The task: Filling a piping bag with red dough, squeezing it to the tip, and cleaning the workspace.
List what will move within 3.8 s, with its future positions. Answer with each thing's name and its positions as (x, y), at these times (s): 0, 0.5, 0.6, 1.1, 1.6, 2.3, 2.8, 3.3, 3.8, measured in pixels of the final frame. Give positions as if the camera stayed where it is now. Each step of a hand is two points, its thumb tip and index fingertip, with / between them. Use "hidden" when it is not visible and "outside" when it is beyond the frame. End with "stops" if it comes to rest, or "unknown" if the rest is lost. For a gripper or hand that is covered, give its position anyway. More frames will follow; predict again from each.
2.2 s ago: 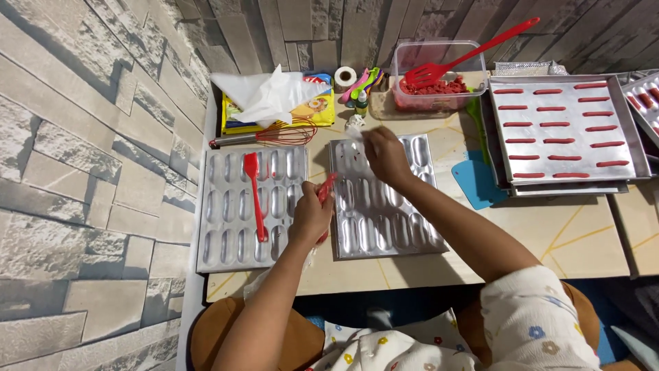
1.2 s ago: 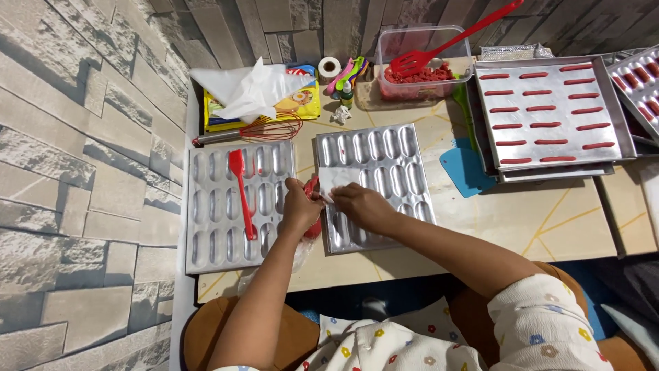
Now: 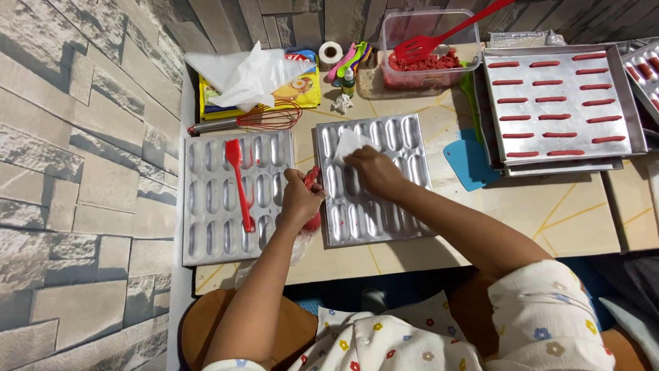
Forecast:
white tissue: (351, 145) (360, 210) (360, 216) (340, 207) (366, 164) (380, 171) (394, 167) (396, 133) (402, 206)
right hand: (353, 165)/(348, 167) (356, 230)/(356, 231) (360, 236)/(357, 236) (339, 234)/(340, 234) (371, 170)/(368, 164) (385, 181)/(378, 179) (407, 165)/(404, 167) (400, 148)/(395, 147) (415, 216)/(405, 216)

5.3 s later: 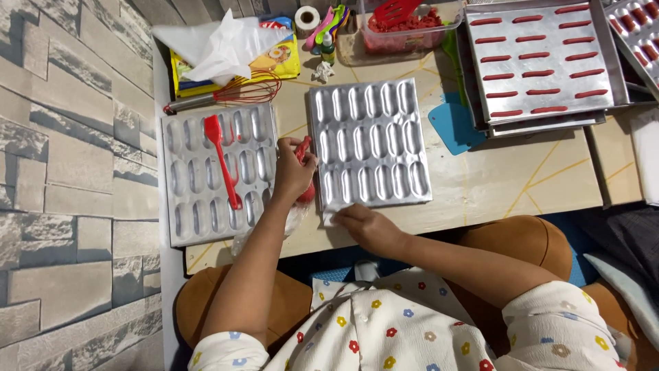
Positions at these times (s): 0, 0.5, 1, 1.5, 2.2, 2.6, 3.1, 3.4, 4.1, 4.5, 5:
piping bag with red dough: (306, 178) (297, 170) (293, 166) (261, 162) (268, 162) (273, 162) (286, 174) (300, 185) (289, 183) (250, 178) (256, 183)
metal cookie mold tray: (370, 143) (371, 133) (369, 134) (369, 134) (369, 134) (369, 134) (369, 134) (368, 134) (373, 104) (357, 141) (346, 145)
white tissue: (334, 214) (334, 213) (331, 231) (324, 125) (340, 39) (338, 43) (350, 50) stops
left hand: (314, 160)/(299, 145) (304, 155)/(287, 131) (301, 150)/(280, 126) (264, 135)/(237, 118) (273, 136)/(247, 117) (265, 127)/(263, 123) (260, 131)/(280, 130) (293, 142)/(302, 140) (279, 144)/(291, 140) (227, 140)/(246, 136) (235, 140)/(252, 134)
right hand: (345, 224)/(336, 220) (337, 226)/(336, 222) (334, 237)/(334, 237) (337, 131)/(331, 127) (336, 48)/(334, 41) (341, 64)/(341, 42) (392, 177)/(384, 157) (412, 151)/(423, 124) (423, 139)/(436, 116) (382, 203)/(388, 205) (406, 177)/(404, 178)

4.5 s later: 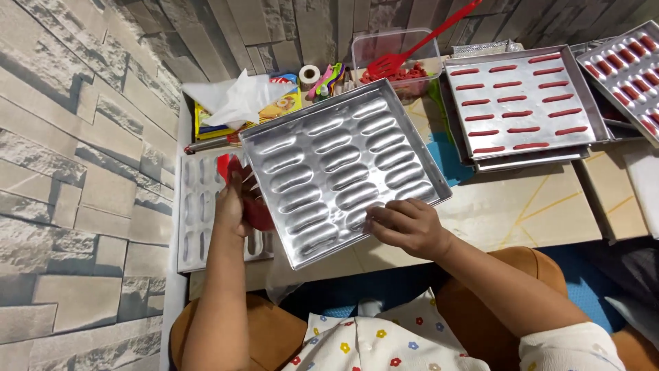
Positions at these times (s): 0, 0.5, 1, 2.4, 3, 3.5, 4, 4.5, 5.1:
piping bag with red dough: (254, 206) (260, 211) (284, 215) (337, 193) (340, 206) (340, 205) (338, 211) (339, 203) (342, 201)
metal cookie mold tray: (342, 170) (334, 174) (376, 164) (382, 188) stops
left hand: (236, 173)/(253, 170) (242, 173)/(258, 168) (273, 177)/(287, 173) (336, 189)/(329, 169) (336, 194)/(326, 179) (348, 200)/(333, 180) (350, 209)/(337, 190) (344, 200)/(335, 181) (338, 191)/(340, 188)
right hand: (364, 225)/(370, 226) (388, 203)/(387, 204) (419, 153)/(420, 147) (336, 207)/(338, 205) (338, 203)/(338, 212) (351, 199)/(346, 206) (345, 205)/(343, 206) (349, 199)/(349, 205) (350, 195)/(350, 204)

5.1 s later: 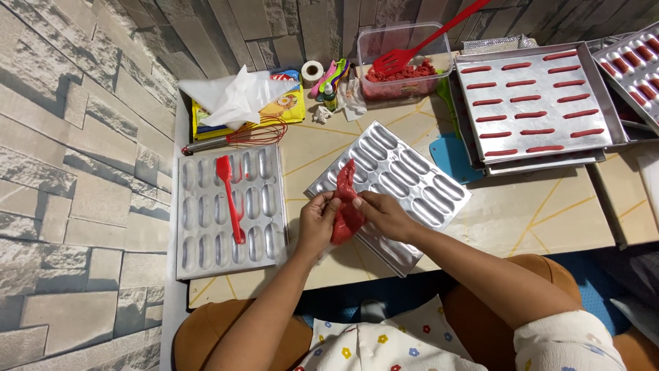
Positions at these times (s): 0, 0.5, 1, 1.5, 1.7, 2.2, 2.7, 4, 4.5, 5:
piping bag with red dough: (346, 208) (349, 214) (348, 212) (351, 220) (348, 219) (348, 222) (363, 205) (355, 195) (361, 206) (365, 208)
left hand: (342, 198)/(343, 194) (350, 210)/(349, 208) (350, 206)/(349, 214) (349, 206)/(360, 212) (347, 204)/(358, 209) (347, 207)/(360, 209) (375, 236)/(367, 210) (359, 212)/(361, 205) (357, 223)/(363, 227) (366, 231)/(373, 244)
right hand: (354, 202)/(354, 211) (351, 212)/(352, 222) (355, 206)/(357, 220) (349, 205)/(353, 217) (347, 209)/(351, 219) (345, 208)/(345, 212) (367, 176)/(363, 178) (354, 206)/(354, 170) (346, 212)/(347, 198) (347, 203)/(350, 206)

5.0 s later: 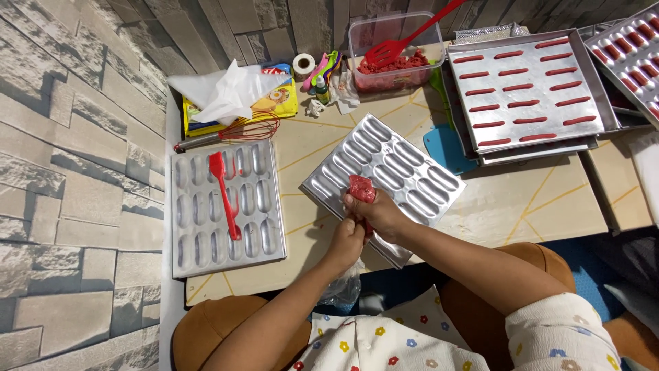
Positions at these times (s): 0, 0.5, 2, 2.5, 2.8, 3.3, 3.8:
piping bag with red dough: (360, 201) (369, 191) (341, 206) (341, 206) (324, 205) (312, 208) (302, 193)
left hand: (363, 223)/(369, 236) (376, 219)/(375, 233) (345, 203)/(345, 210) (347, 201)/(349, 198) (316, 184)/(320, 188) (303, 183)/(302, 186) (317, 185)/(300, 177)
right hand: (342, 196)/(346, 199) (352, 186)/(359, 195) (341, 226)/(346, 232) (341, 222)/(345, 233) (330, 235)/(332, 232) (329, 235)/(338, 249) (392, 171)/(394, 154)

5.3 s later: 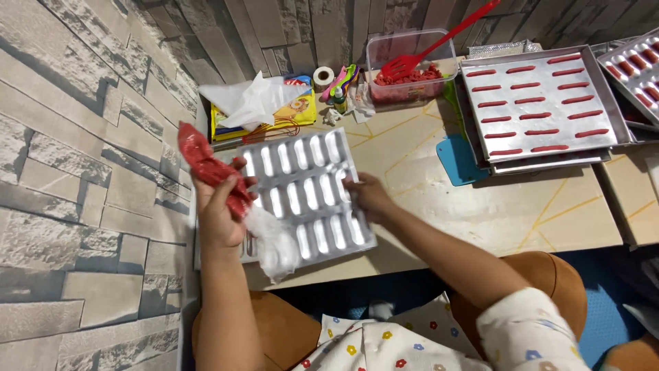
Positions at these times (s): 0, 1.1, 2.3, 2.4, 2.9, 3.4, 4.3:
piping bag with red dough: (224, 182) (362, 196) (352, 201) (352, 198) (350, 191) (346, 188) (351, 191)
metal cookie mold tray: (301, 199) (241, 206) stops
blue plastic dough scraper: (460, 160) (461, 159) (381, 184) (350, 202) (346, 202) (340, 189) (345, 201)
left hand: (231, 174)/(201, 154) (371, 216)/(358, 180) (372, 248)/(363, 218) (373, 251)/(363, 223) (368, 247)/(363, 236) (366, 251)/(364, 223) (374, 277)/(367, 243)
right hand: (341, 178)/(343, 177) (447, 197)/(447, 182) (383, 187)/(382, 187) (368, 201)/(364, 202) (355, 207)/(347, 201) (351, 194)/(344, 187) (358, 205)/(347, 197)

